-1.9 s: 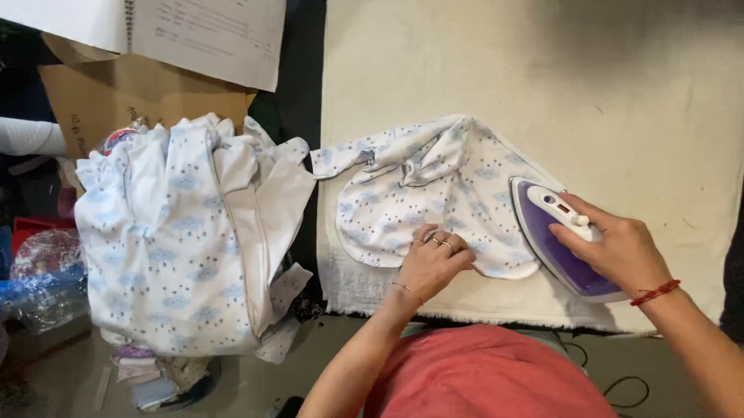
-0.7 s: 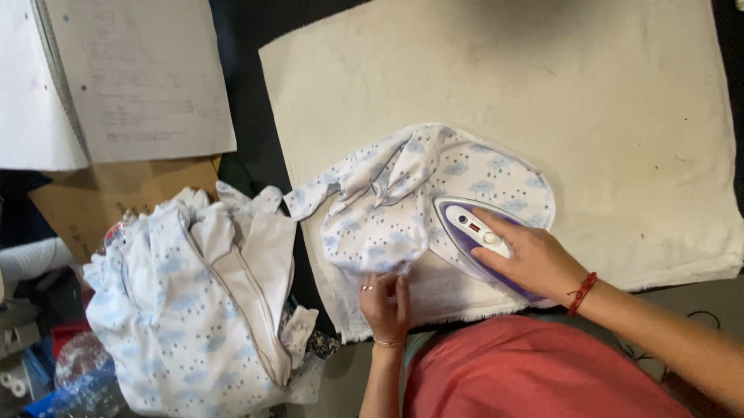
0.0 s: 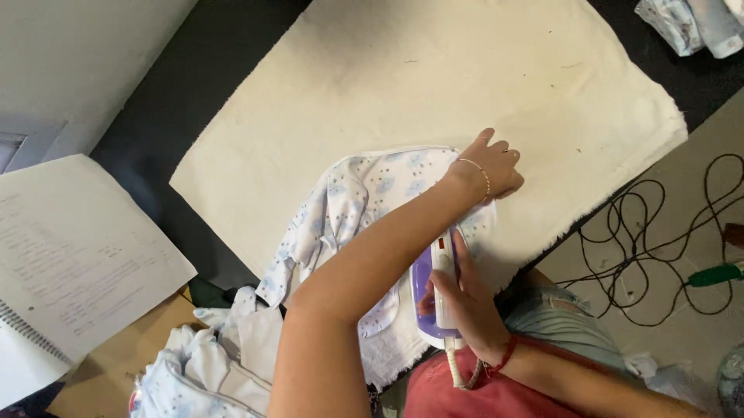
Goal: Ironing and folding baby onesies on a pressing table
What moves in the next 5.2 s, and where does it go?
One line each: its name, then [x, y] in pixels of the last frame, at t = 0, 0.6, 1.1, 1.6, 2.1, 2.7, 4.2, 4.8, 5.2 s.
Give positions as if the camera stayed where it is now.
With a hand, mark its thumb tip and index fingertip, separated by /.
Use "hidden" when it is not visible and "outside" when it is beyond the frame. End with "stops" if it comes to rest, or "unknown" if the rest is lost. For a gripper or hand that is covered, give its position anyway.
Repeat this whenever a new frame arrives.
purple and white steam iron: [437, 282] [470, 225] [498, 262] [416, 217] [439, 219] [516, 185] [536, 65] stops
cloud-print wrap-front baby bodysuit: [374, 221] [371, 226] [368, 226] [353, 232] [342, 242] [374, 245] [383, 256] [388, 246] [388, 242]
left hand: [485, 191]/[498, 193] [436, 135]/[433, 134] [371, 151]/[363, 146] [295, 179]/[293, 175] [302, 242]/[300, 241] [346, 226]/[321, 224] [408, 277]/[404, 281] [421, 235]/[411, 224] [420, 231]/[416, 218]
right hand: [437, 271]/[455, 228] [473, 220]/[491, 183] [481, 255]/[491, 222] [371, 219]/[367, 189] [392, 245]/[376, 215] [503, 220]/[467, 193] [441, 216]/[434, 208] [424, 208]/[419, 203] [429, 204]/[423, 202]

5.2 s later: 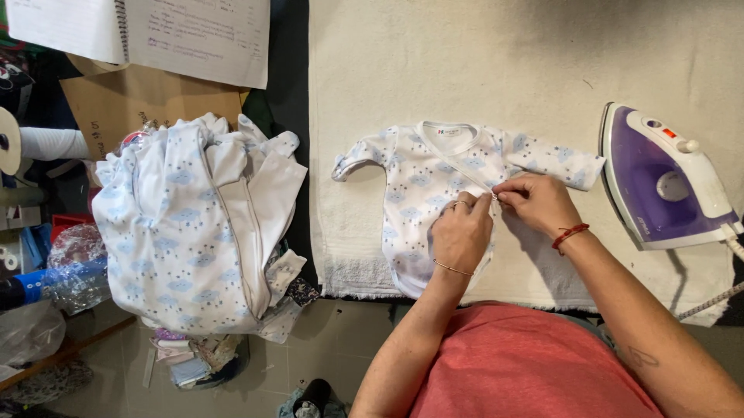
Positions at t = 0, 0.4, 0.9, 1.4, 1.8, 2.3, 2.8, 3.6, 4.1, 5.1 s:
purple and white steam iron: [663, 180] [663, 180] [663, 180] [663, 180] [663, 180] [663, 180] [663, 180] [663, 180] [653, 160] [393, 142]
left hand: [481, 208]/[489, 196] [495, 224]/[491, 200] [494, 236]/[491, 217] [375, 147]/[368, 154] [319, 154]/[301, 147] [305, 143]/[308, 152] [308, 148]/[310, 155] [308, 162]/[284, 140] [340, 166]/[294, 139] [294, 236]/[296, 233]
right hand: [500, 196]/[497, 190] [495, 193]/[494, 189] [491, 195]/[496, 186] [489, 197]/[498, 191] [488, 203]/[496, 185] [358, 163]/[349, 141] [361, 166]/[347, 148] [549, 148]/[552, 132] [561, 175]/[564, 133] [313, 158]/[305, 129]

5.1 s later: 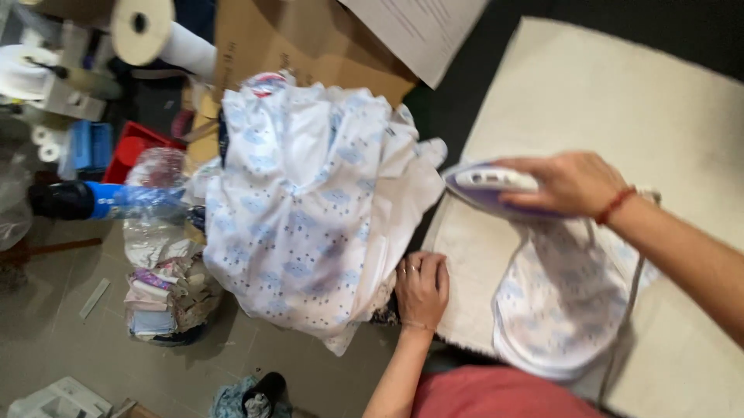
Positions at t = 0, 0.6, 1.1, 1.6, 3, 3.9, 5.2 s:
purple and white steam iron: [517, 192] [600, 157] hidden hidden outside stops
cloud-print wrap-front baby bodysuit: [564, 279] [564, 279] [562, 277] [574, 275] [562, 268] [560, 264] [549, 267]
left hand: [440, 262]/[443, 260] [454, 275]/[457, 270] [522, 334]/[540, 337] [561, 299]/[564, 289] [548, 367]/[541, 362] [551, 358]/[539, 355] [531, 329]/[525, 321]
right hand: [508, 195]/[501, 159] [628, 170]/[653, 132] unknown

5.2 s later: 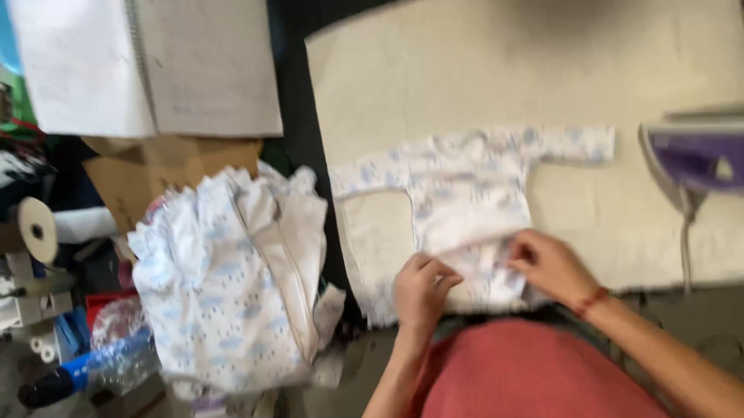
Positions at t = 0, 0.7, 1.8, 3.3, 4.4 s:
cloud-print wrap-front baby bodysuit: [468, 209] [486, 170] [490, 246] [489, 229] [490, 209]
left hand: [454, 276]/[445, 272] [352, 199]/[337, 197] [483, 312]/[479, 290] [417, 214]/[435, 194] [428, 212]/[425, 212]
right hand: [513, 262]/[515, 256] [658, 112]/[652, 102] [562, 347]/[553, 335] [516, 182]/[516, 157] [534, 195]/[538, 196]

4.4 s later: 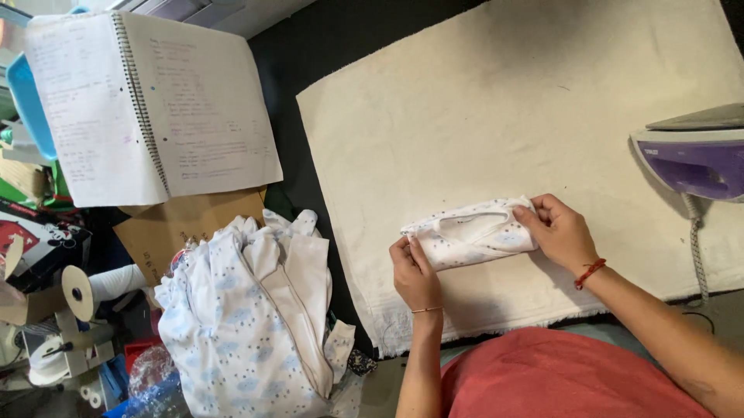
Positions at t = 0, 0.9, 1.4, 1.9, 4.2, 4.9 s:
cloud-print wrap-front baby bodysuit: [474, 232] outside outside hidden hidden hidden
cloud-print long-sleeved baby romper: [221, 337] [221, 337] [221, 337] [221, 337] [221, 337] [503, 230]
left hand: [413, 243]/[411, 242] [718, 319]/[698, 307] outside [716, 298]/[713, 277] [469, 315]/[433, 301] [485, 354]/[472, 349]
right hand: [517, 213]/[523, 213] outside outside outside unknown

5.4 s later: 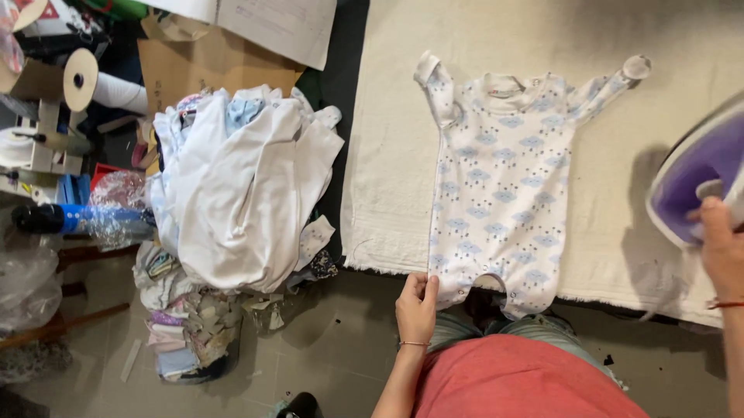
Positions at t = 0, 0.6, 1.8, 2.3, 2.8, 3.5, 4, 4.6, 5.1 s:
purple and white steam iron: [701, 180] [535, 146] [514, 177] [476, 160] [502, 220] [527, 202] stops
cloud-print long-sleeved baby romper: [502, 186] [475, 189] [502, 182] [505, 168] [495, 162] [501, 173] [496, 163] [496, 166] [489, 162]
left hand: [435, 277]/[435, 287] [428, 284]/[426, 290] [429, 296]/[426, 298] [430, 73]/[433, 54] [407, 79]/[408, 76] [379, 77]/[373, 82] [365, 60]/[361, 66] [379, 88]/[364, 67] [370, 94]/[361, 87]
right hand: [701, 202]/[709, 203] [504, 154]/[524, 148] [491, 164]/[495, 149] [481, 106]/[475, 142] [528, 178]/[521, 190] [567, 149]/[548, 174] [564, 147]/[546, 172] [562, 151]/[546, 170] [557, 153]/[544, 171]

